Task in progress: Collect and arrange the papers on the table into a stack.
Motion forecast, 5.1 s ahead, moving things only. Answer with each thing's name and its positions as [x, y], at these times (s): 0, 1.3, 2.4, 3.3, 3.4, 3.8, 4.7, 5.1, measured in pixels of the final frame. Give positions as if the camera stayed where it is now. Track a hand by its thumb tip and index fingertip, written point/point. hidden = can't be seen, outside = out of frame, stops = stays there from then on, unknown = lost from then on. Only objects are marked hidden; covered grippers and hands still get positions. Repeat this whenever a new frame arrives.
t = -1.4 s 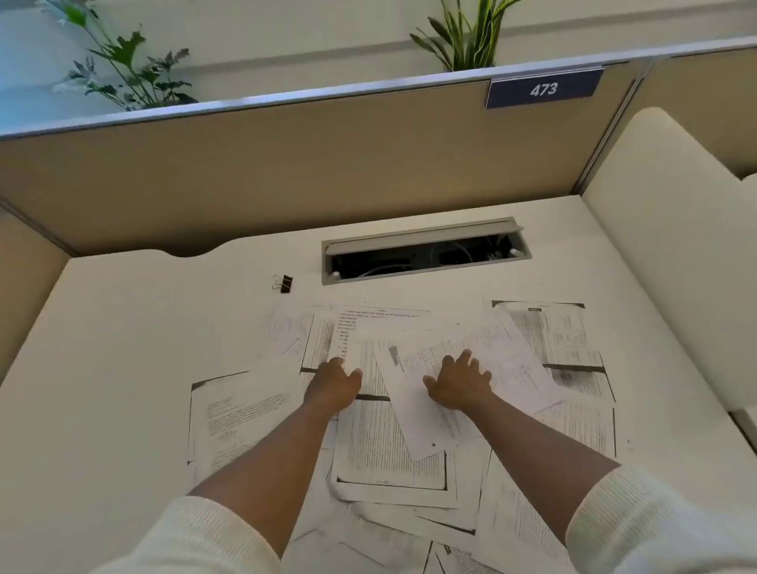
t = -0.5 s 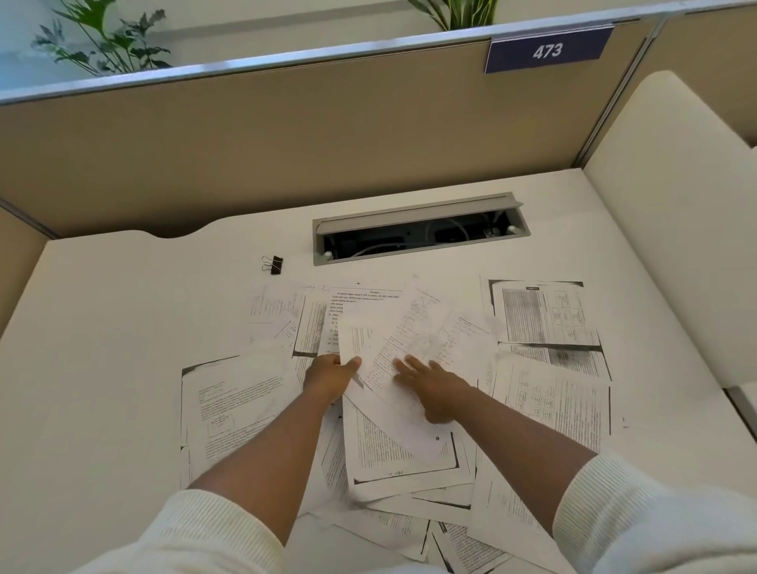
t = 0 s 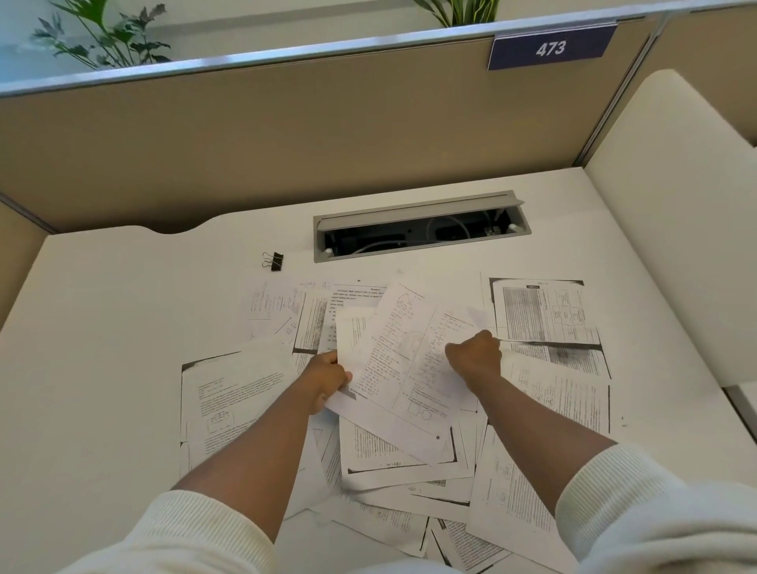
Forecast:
stack of printed papers: [408, 369] [400, 361] [461, 377] [454, 376] [454, 375] [449, 375] [411, 356] [394, 345]
photocopied sheets with dark corners: [420, 494] [420, 494] [392, 426] [386, 421] [382, 410] [373, 391] hidden hidden
left hand: [345, 380]/[351, 361] [351, 374]/[358, 350] [382, 369]/[346, 351] [388, 374]/[378, 369] [379, 370]/[371, 362] [353, 359]/[343, 346] [353, 327]/[362, 318] [368, 327]/[362, 318]
right hand: [452, 349]/[477, 340] [430, 337]/[440, 323] [503, 360]/[500, 348] [502, 364]/[495, 352] [502, 362]/[497, 349] [495, 363]/[490, 349] [435, 335]/[454, 324] [419, 326]/[425, 315]

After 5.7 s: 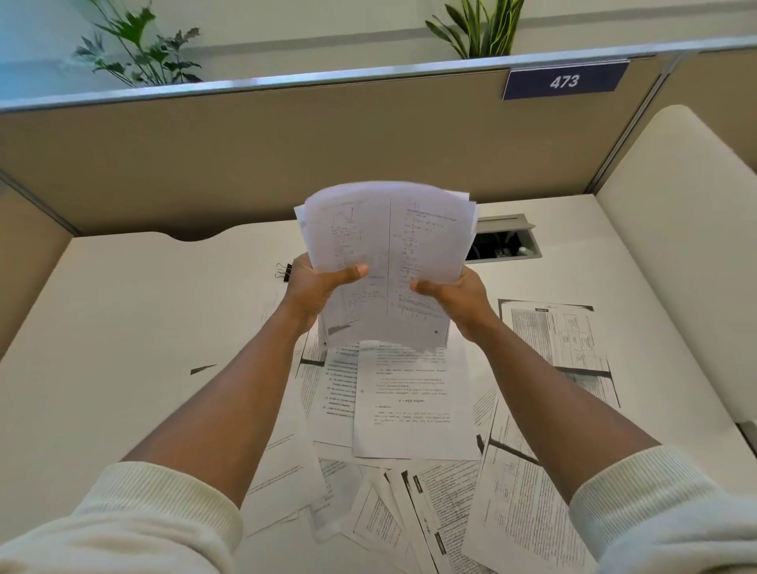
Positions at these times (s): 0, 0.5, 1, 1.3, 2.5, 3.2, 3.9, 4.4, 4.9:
stack of printed papers: [388, 265] [388, 302] [437, 328] [455, 360] [431, 377] [412, 367] [409, 346] [401, 305] [397, 301]
white sheet with short paragraphs: [414, 400] [414, 400] [414, 400] [390, 374] [365, 360] hidden hidden hidden hidden
left hand: [365, 272]/[355, 251] [364, 299]/[355, 281] [358, 351]/[344, 342] [371, 367]/[358, 360] [356, 354]/[344, 354] [362, 347]/[364, 344] [378, 340]/[381, 335] [375, 309]/[372, 301] [376, 315]/[368, 301]
right hand: [412, 286]/[422, 269] [417, 317]/[417, 304] [469, 332]/[469, 317] [491, 361]/[485, 345] [467, 375]/[461, 363] [452, 368]/[451, 352] [439, 355]/[458, 340] [427, 322]/[434, 298] [433, 322]/[433, 305]

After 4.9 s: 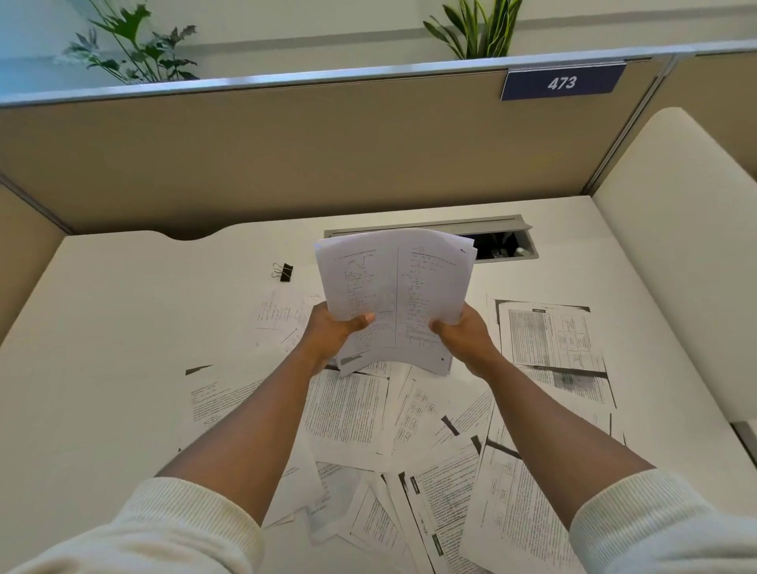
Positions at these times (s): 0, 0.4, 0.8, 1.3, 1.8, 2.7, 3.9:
stack of printed papers: [395, 302] [402, 312] [401, 345] [382, 354] [378, 367] [387, 368] [402, 370]
printed sheets with circuit diagrams: [225, 400] [225, 400] [250, 432] [248, 440] [247, 441] [265, 436] [269, 403]
left hand: [373, 315]/[365, 301] [349, 328]/[335, 312] [270, 379]/[254, 370] [225, 430]/[169, 438] [224, 432]/[173, 449] [232, 415]/[206, 414] [236, 380]/[239, 377]
right hand: [431, 323]/[431, 306] [443, 327]/[437, 313] [438, 355]/[433, 340] [420, 364]/[413, 347] [418, 375]/[409, 359] [428, 375]/[418, 360] [446, 378]/[433, 365]

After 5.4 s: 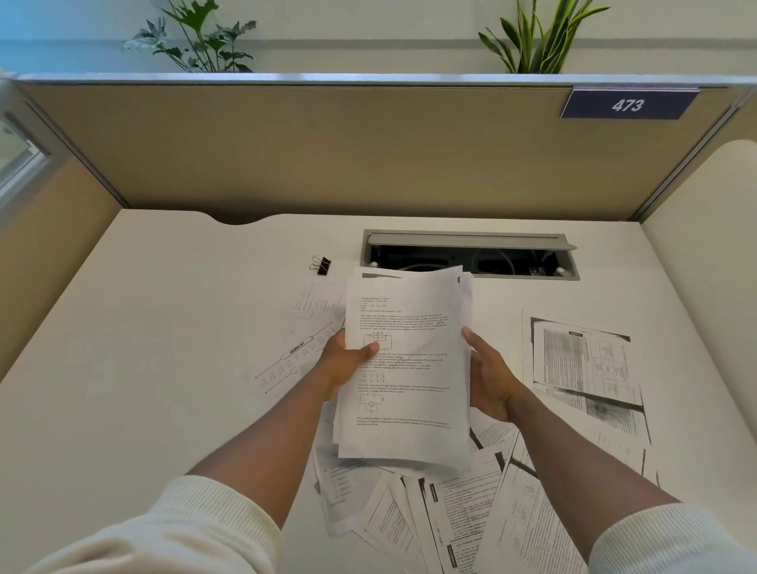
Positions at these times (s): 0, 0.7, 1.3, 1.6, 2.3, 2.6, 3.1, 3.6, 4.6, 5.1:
stack of printed papers: [407, 367] [436, 382] [433, 393] [428, 395] [421, 415] [424, 397] [434, 385] [440, 382] [396, 383] [403, 380]
photocopied sheets with dark stripe: hidden [357, 371] [357, 373] [349, 394] [341, 413] [343, 412] [347, 401] [328, 335] hidden hidden
left hand: [381, 343]/[372, 333] [334, 363]/[308, 360] [343, 379]/[338, 390] [340, 401]/[319, 406] [336, 381]/[332, 400] [329, 398]/[331, 382] [336, 376]/[328, 369] [307, 310]/[302, 295] [358, 345]/[353, 337] [373, 347]/[364, 339]
right hand: [461, 333]/[433, 342] [478, 388]/[469, 366] [477, 397]/[467, 378] [471, 399]/[459, 380] [465, 412]/[449, 391] [471, 402]/[458, 380] [479, 392]/[468, 370] [486, 391]/[476, 370] [450, 383]/[442, 362] [460, 335]/[432, 347]

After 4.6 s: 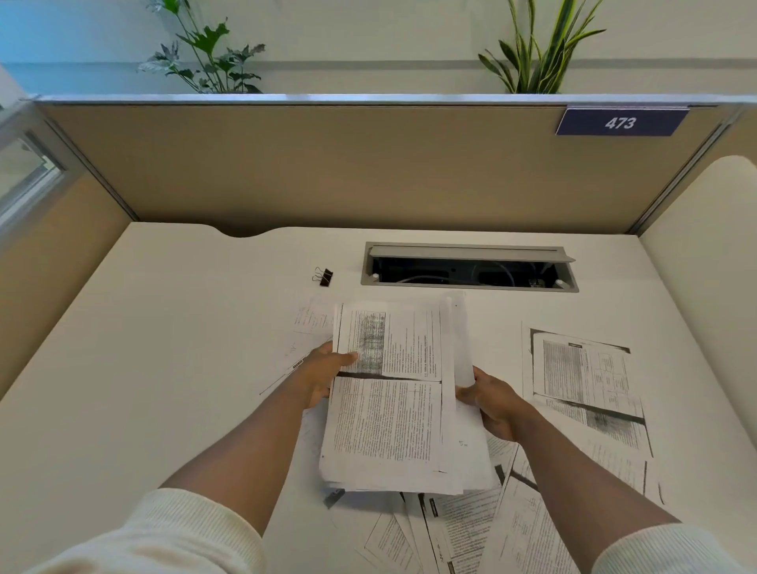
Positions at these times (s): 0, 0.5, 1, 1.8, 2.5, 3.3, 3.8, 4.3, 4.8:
stack of printed papers: [396, 393] [402, 390] [411, 386] [419, 388] [429, 386] [428, 374] [429, 373] [432, 380] [426, 387]
answer key sheets: [296, 355] [296, 355] [296, 355] [316, 358] [333, 360] [336, 344] [333, 348] [303, 333] [344, 291]
left hand: [358, 355]/[354, 347] [373, 357]/[365, 350] [360, 350]/[354, 352] unknown
right hand: [450, 393]/[441, 372] [459, 345]/[431, 357] [449, 377]/[445, 361] [457, 381]/[453, 366] [467, 381]/[465, 366] [466, 368]/[464, 355] [466, 368]/[466, 354] [470, 375]/[468, 361] [461, 377]/[457, 365]

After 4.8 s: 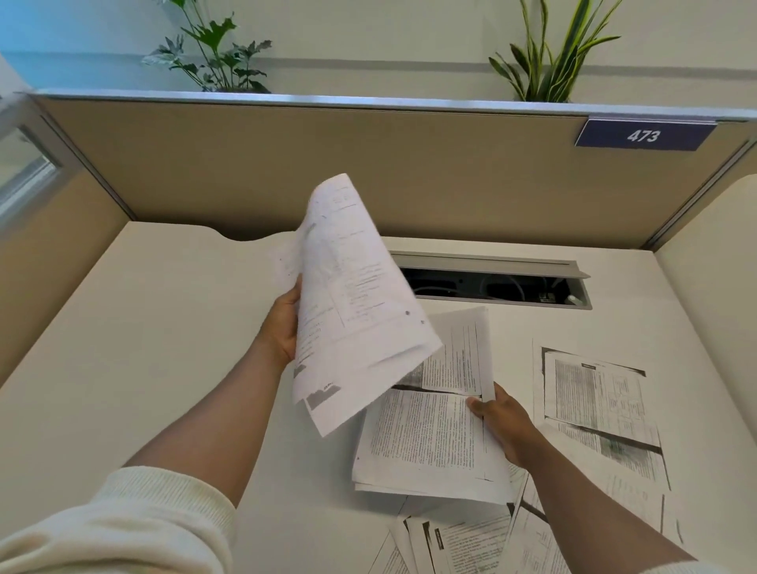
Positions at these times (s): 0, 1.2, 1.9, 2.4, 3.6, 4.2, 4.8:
stack of printed papers: [433, 408] [407, 389] [414, 313] [407, 334] [414, 343] [413, 376] [401, 386]
left hand: [312, 278]/[340, 284] [380, 351]/[372, 335] [385, 305]/[379, 282] [381, 329]/[375, 301] [379, 350]/[379, 336] [376, 390]/[379, 382] [376, 376]/[374, 370]
right hand: [471, 400]/[466, 386] [452, 358]/[438, 362] [435, 341]/[446, 318] [436, 356]/[440, 332] [464, 391]/[446, 369] [469, 416]/[455, 381] [458, 420]/[443, 387]

